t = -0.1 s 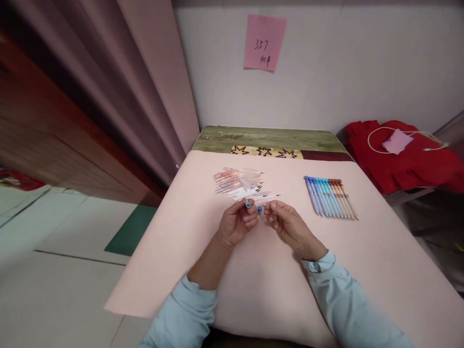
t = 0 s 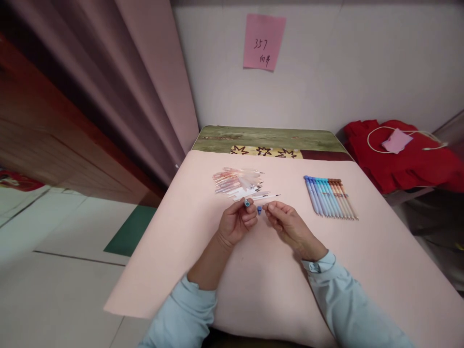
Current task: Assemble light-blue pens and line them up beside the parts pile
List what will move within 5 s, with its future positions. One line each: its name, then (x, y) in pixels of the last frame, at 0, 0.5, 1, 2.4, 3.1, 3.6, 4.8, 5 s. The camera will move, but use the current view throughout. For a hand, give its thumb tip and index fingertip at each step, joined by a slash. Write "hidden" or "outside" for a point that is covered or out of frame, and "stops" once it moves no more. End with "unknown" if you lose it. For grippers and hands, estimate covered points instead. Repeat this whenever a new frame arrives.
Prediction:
light-blue pen upper section: (247, 203) (245, 202) (251, 200) (241, 195) (242, 195) (243, 196) (251, 199) (255, 203)
left hand: (247, 199)/(251, 203) (244, 195)/(249, 203) (250, 197)/(252, 199) (237, 194)/(243, 196) (237, 193)/(242, 195) (237, 193)/(243, 195) (248, 197)/(252, 199) (252, 199)/(257, 201)
right hand: (269, 206)/(266, 210) (272, 204)/(269, 213) (276, 200)/(279, 209) (275, 204)/(274, 208) (273, 209)/(273, 212) (267, 210)/(264, 208) (275, 204)/(270, 202) (271, 208)/(265, 205)

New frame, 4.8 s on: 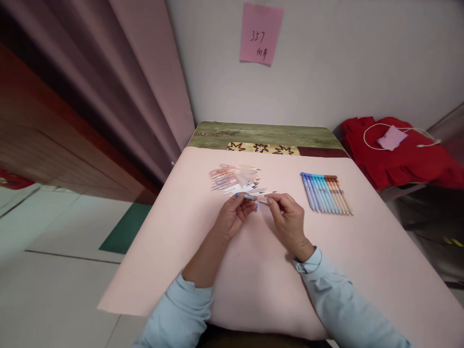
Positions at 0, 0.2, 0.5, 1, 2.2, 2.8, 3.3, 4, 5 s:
light-blue pen upper section: (247, 196) (251, 200) (252, 202) (253, 201) (251, 199) (254, 203) (229, 190) (237, 192) (245, 195)
left hand: (244, 194)/(248, 196) (248, 196)/(253, 198) (249, 197)/(254, 201) (251, 198)/(255, 203) (250, 197)/(254, 198) (254, 200)/(258, 206) (226, 189)/(229, 190) (233, 190)/(236, 191) (244, 193)/(246, 196)
right hand: (271, 200)/(266, 199) (267, 205)/(261, 201) (266, 208)/(258, 204) (264, 207)/(262, 205) (267, 203)/(270, 193) (262, 207)/(265, 199) (273, 198)/(271, 201) (261, 208)/(260, 200) (268, 205)/(268, 203)

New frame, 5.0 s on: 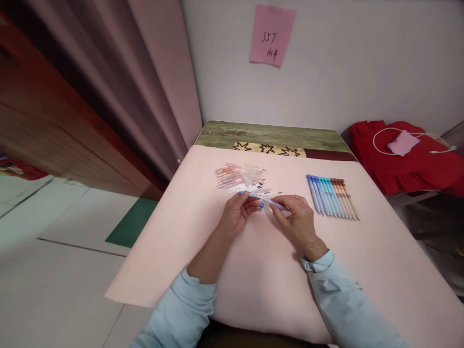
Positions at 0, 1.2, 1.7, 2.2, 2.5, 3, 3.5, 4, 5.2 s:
light-blue pen upper section: (251, 194) (245, 191) (246, 192) (248, 193) (249, 193) (251, 193) (277, 181) (259, 193) (249, 197)
light-blue pen barrel: (274, 204) (268, 207) (268, 209) (264, 208) (268, 209) (264, 208) (282, 196) (267, 204) (258, 210)
small blue pen cap: (262, 207) hidden hidden hidden hidden hidden (262, 207) (242, 190) (245, 191)
left hand: (249, 192)/(252, 195) (254, 193)/(254, 196) (255, 194)/(255, 197) (256, 196)/(257, 199) (257, 197)/(257, 201) (259, 198)/(257, 204) (265, 211)/(268, 204) (245, 192)/(241, 189) (246, 193)/(242, 189)
right hand: (274, 205)/(273, 203) (263, 209)/(268, 204) (264, 208)/(268, 210) (266, 208)/(267, 215) (261, 210)/(267, 207) (262, 210)/(263, 211) (285, 196)/(283, 195) (269, 207)/(267, 204) (260, 214)/(259, 213)

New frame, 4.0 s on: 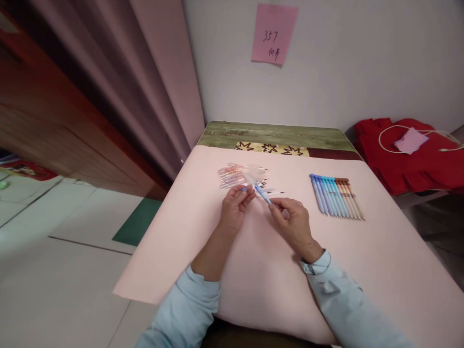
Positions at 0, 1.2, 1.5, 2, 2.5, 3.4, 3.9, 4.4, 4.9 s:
light-blue pen upper section: (261, 192) (252, 196) (252, 198) (254, 192) (308, 175) (306, 180) stops
light-blue pen barrel: (270, 203) (260, 209) (261, 210) (265, 203) (312, 184) (313, 196) stops
small blue pen cap: (244, 189) (247, 190) (247, 190) (250, 186) (308, 168) (306, 174) stops
right hand: (272, 206)/(269, 204) (263, 213)/(261, 212) (262, 213)/(262, 210) (270, 206)/(270, 206) (316, 186)/(313, 189) (336, 205)/(332, 205) (316, 205)/(313, 200) (364, 202)/(360, 198) (350, 213)/(361, 208)

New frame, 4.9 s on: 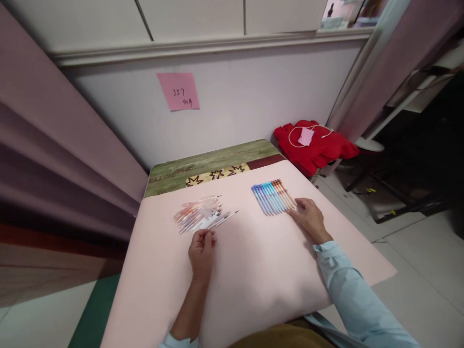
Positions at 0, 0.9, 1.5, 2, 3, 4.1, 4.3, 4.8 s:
left hand: (211, 232)/(210, 233) (211, 233)/(210, 233) (210, 236)/(210, 236) (194, 249)/(193, 247) (199, 249)/(197, 243) (182, 211)/(185, 207) (173, 226)/(174, 223) (161, 236)/(160, 234)
right hand: (288, 210)/(295, 201) (292, 206)/(295, 201) (294, 207)/(297, 202) (268, 214)/(267, 212) (230, 225)/(227, 214) (230, 223)/(228, 223) (232, 220)/(230, 221) (233, 216)/(232, 216)

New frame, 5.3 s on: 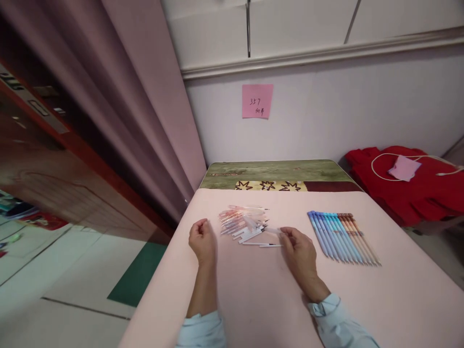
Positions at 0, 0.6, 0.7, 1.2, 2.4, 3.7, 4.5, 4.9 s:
translucent pale pen barrel: (273, 230) (272, 233) (269, 235) (274, 230) (297, 219) (284, 223) (286, 225) (284, 227)
white pen refill: (267, 246) (267, 246) (267, 246) (267, 246) (283, 245) (261, 225) (262, 227) (264, 229)
left hand: (206, 223)/(206, 221) (206, 224)/(206, 222) (205, 223)/(204, 222) (203, 224)/(202, 223) (272, 243)/(275, 243) (255, 227)/(256, 226) stops
right hand: (284, 234)/(282, 233) (283, 236)/(280, 233) (283, 236)/(280, 234) (284, 234)/(282, 232) (301, 224)/(296, 220) (294, 225)/(290, 223) (296, 226)/(292, 226) (292, 227)/(289, 227)

